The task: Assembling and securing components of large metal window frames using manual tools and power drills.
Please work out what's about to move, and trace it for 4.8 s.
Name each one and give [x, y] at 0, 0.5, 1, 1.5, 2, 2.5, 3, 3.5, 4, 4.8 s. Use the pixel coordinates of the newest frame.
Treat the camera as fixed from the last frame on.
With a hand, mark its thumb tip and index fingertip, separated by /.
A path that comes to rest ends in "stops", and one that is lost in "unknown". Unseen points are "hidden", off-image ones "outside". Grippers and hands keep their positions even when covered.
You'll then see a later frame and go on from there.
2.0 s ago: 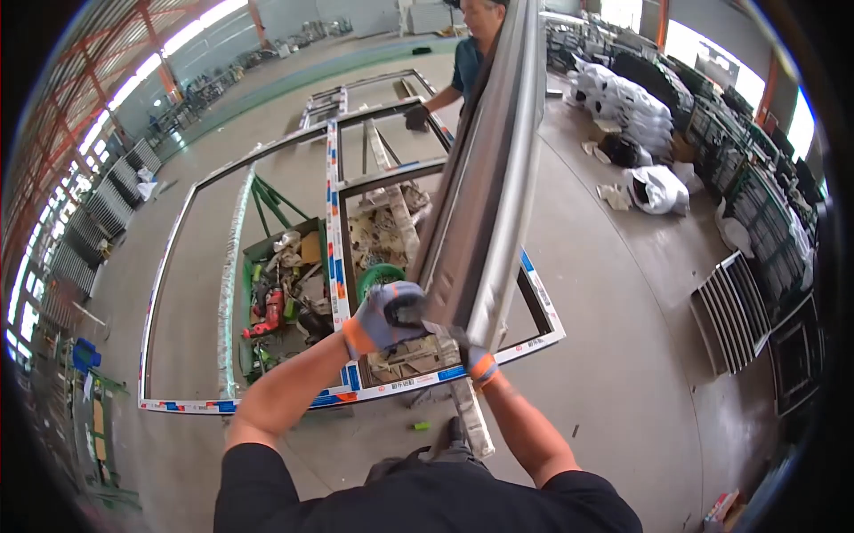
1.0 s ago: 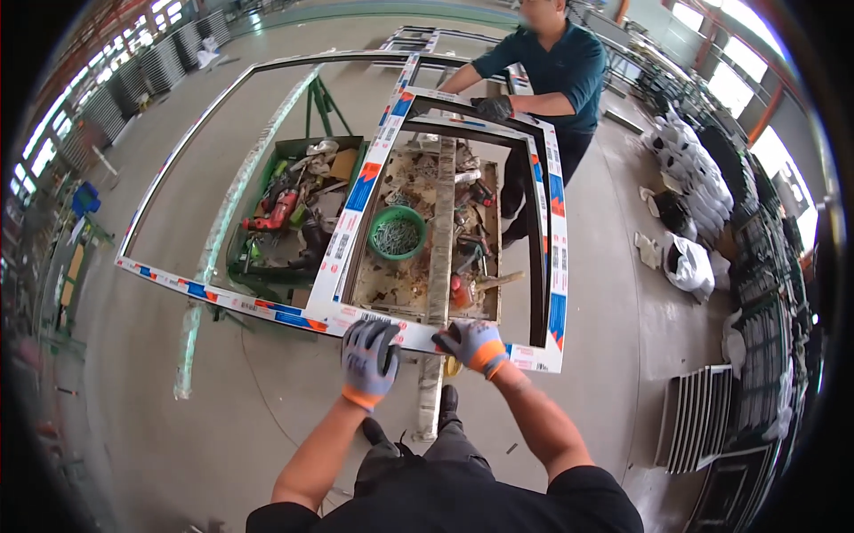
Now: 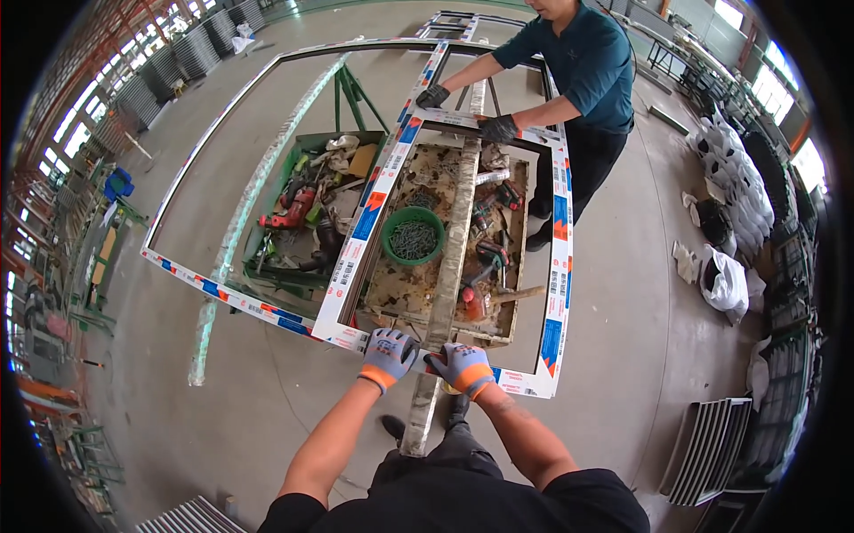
small metal window frame with printed tape: [454, 243] [459, 243] [454, 249] [454, 258] [445, 256] [446, 266] [465, 262] [467, 267] [416, 256] [441, 270]
orange mallet with wooden handle: [490, 301] [490, 301] [490, 301] [486, 309] [484, 292] [509, 338] [536, 380] [548, 385] [395, 321] [362, 330]
left hand: [415, 350]/[407, 343] [425, 346]/[417, 338] [410, 332]/[400, 328] [417, 335]/[408, 331] [419, 331]/[410, 328] [436, 325]/[431, 328] [428, 320]/[417, 324] [423, 321]/[412, 322] [400, 322]/[406, 314] [433, 331]/[427, 319]
right hand: [431, 359]/[449, 359] [441, 356]/[453, 354] [464, 312]/[471, 317] [502, 307]/[505, 303] [484, 310]/[491, 314] [504, 363]/[509, 369] [530, 402]/[536, 405] [532, 404]/[530, 406] [412, 342]/[413, 329] [391, 323]/[386, 309]

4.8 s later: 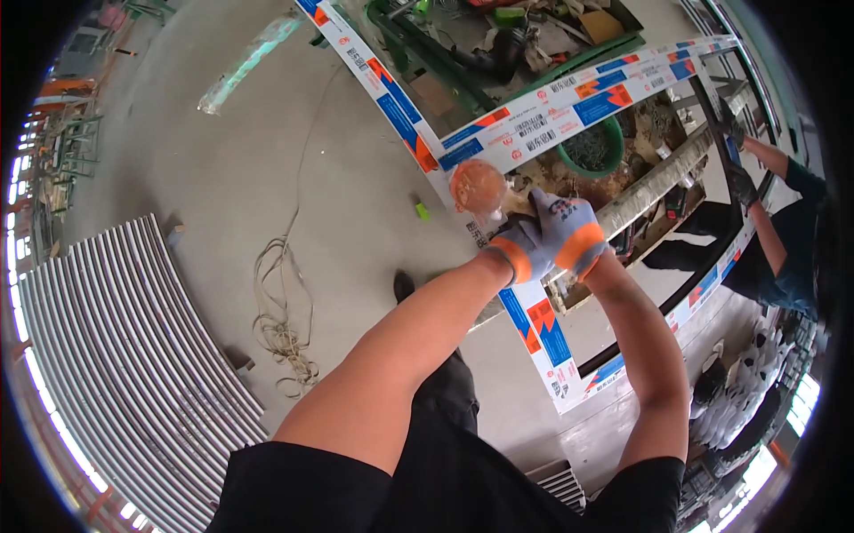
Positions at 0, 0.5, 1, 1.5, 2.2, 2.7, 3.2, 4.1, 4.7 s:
small metal window frame with printed tape: [607, 213] [620, 203] [624, 196] [622, 193] [621, 196] [629, 195] [626, 202] [620, 196] [621, 204]
orange mallet with wooden handle: [488, 193] [532, 167] [689, 106] [723, 82] [719, 80] [704, 179] [715, 300] [660, 260] [536, 166]
left hand: [541, 254]/[545, 234] [550, 251]/[543, 237] [530, 250]/[520, 237] [520, 260]/[514, 245] [513, 262]/[507, 247] [506, 248]/[500, 238] [505, 231]/[502, 218] [523, 236]/[517, 218] [540, 249]/[531, 237]
right hand: [529, 220]/[536, 198] [547, 203]/[566, 202] [672, 148]/[670, 154] [718, 106]/[714, 111] [706, 105]/[699, 116] [679, 221]/[670, 228] [682, 328]/[672, 337] [605, 294]/[596, 302] [522, 184]/[518, 189]

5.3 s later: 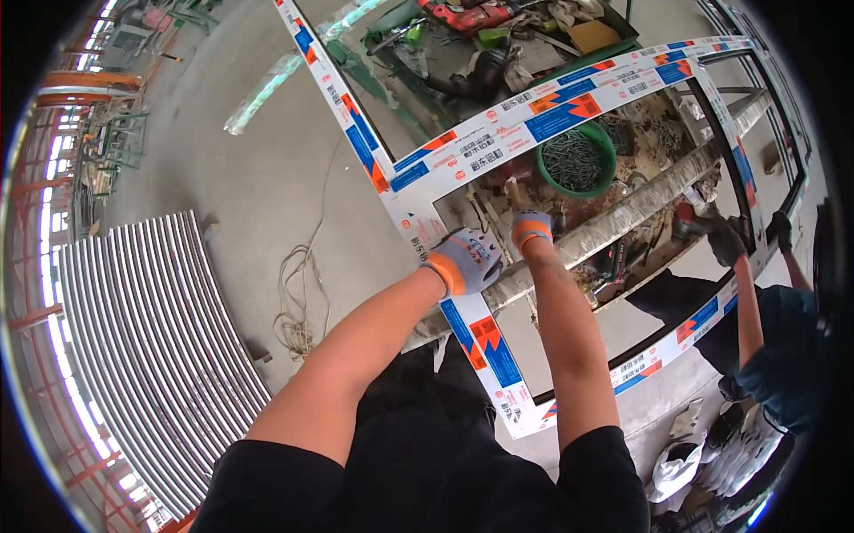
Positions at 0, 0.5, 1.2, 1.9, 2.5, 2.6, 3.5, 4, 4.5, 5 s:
green and black cordless drill: [611, 260] [618, 268] [580, 328] [617, 356] [622, 354] [621, 361] [615, 360] [618, 367] [627, 351] [618, 399]
left hand: [491, 272]/[486, 260] [496, 274]/[492, 259] [475, 264]/[474, 247] [475, 256]/[474, 242] [586, 149]/[581, 131] [596, 147]/[592, 132] [594, 128]/[593, 116] [609, 132]/[607, 127] [627, 187]/[633, 187] [440, 379]/[444, 371]
right hand: [515, 223]/[516, 208] [588, 246]/[596, 232] [577, 334]/[574, 320] [605, 354]/[620, 333] [615, 350]/[636, 336] [614, 355]/[635, 341] [612, 360]/[627, 345] [611, 365]/[629, 351] [617, 351]/[636, 333] [604, 397]/[626, 378]

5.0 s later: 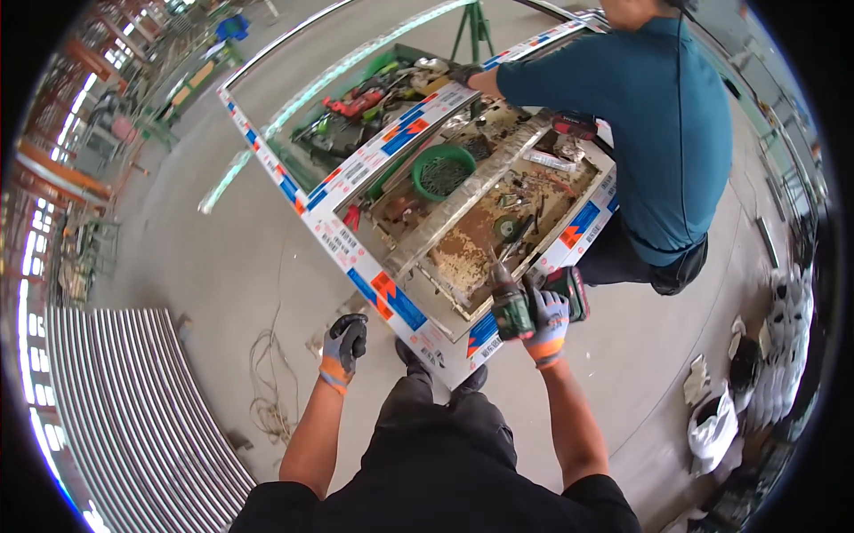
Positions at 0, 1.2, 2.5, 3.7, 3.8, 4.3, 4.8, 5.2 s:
green and black cordless drill: [531, 304] [484, 395] [450, 227] [390, 225] stops
long metal screw: hidden [399, 353] [444, 155] [383, 175] [384, 176] [381, 177] hidden hidden
left hand: [361, 323]/[364, 319] [392, 343]/[395, 351] [354, 163]/[347, 174] [337, 168]/[330, 173] stops
right hand: [520, 312]/[527, 283] [472, 409]/[465, 394] [441, 226]/[434, 233] [391, 213]/[384, 216] stops

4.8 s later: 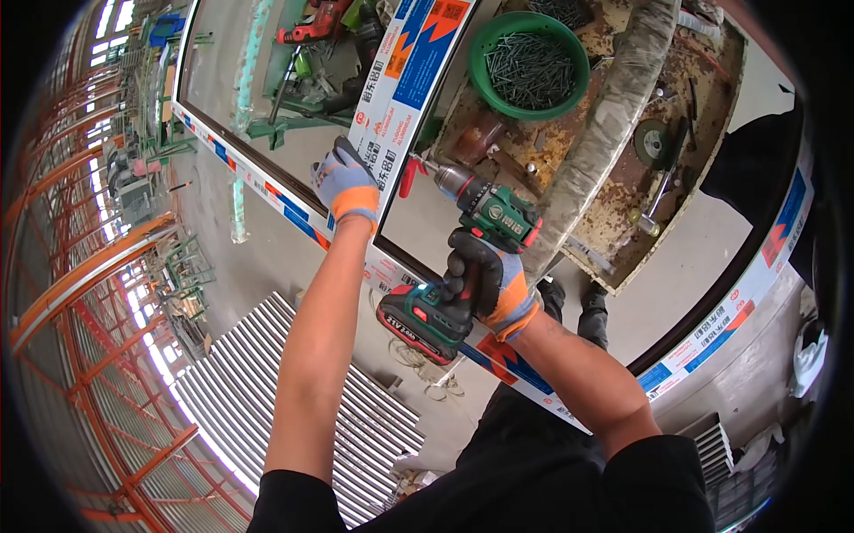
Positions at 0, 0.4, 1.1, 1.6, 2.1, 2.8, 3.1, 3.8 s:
green and black cordless drill: [470, 253] [466, 246] [449, 239] [507, 276] [641, 464] [678, 510] [668, 514] [685, 367]
long metal screw: hidden hidden hidden hidden hidden [615, 504] [598, 505] [506, 336]
left hand: [348, 152]/[340, 151] [348, 154]/[340, 151] [350, 158]/[338, 144] [343, 134]/[326, 137] [442, 273]/[444, 250] [595, 508]/[605, 489] [580, 506]/[587, 489] [446, 321]/[414, 317]
right hand: [459, 238]/[458, 241] [452, 233]/[451, 234] [434, 223]/[435, 227] [502, 264]/[492, 250] [633, 463]/[633, 461] [662, 516]/[668, 512] [651, 517]/[653, 515] [674, 376]/[670, 378]

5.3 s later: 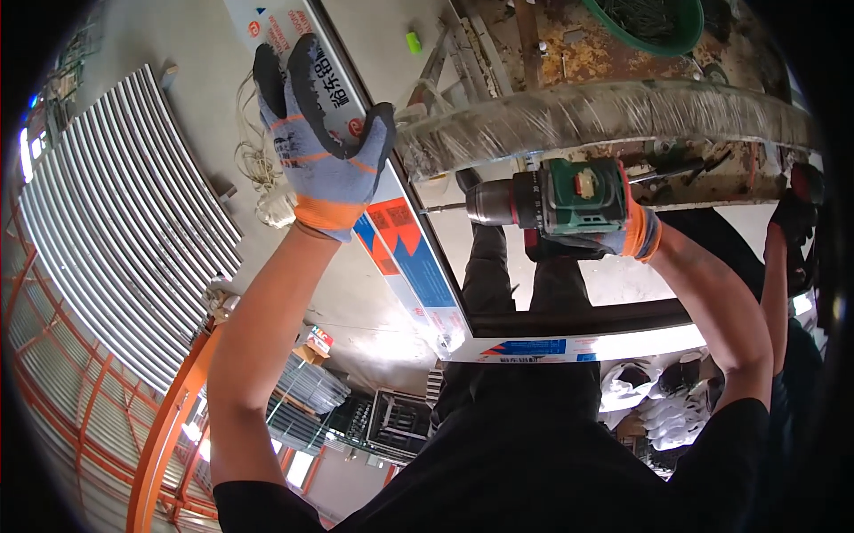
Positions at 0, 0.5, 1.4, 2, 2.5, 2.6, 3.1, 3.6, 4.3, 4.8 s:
green and black cordless drill: [560, 203] [554, 209] [525, 197] [632, 327] [618, 319] [619, 317] [625, 312] [629, 325] [505, 489] [528, 477]
left hand: [381, 113]/[316, 43] [380, 116]/[315, 46] [389, 115]/[313, 51] [462, 63]/[444, 11] outside outside outside [428, 367]/[428, 361] [421, 421]/[421, 424] [424, 420]/[427, 421]
right hand: [552, 233]/[537, 208] [541, 230]/[523, 206] [519, 232]/[504, 205] [623, 332]/[622, 315] [618, 331]/[618, 310] [618, 332]/[616, 308] [618, 325]/[626, 297] [613, 334]/[633, 311] [503, 481]/[485, 479] [529, 472]/[510, 471]

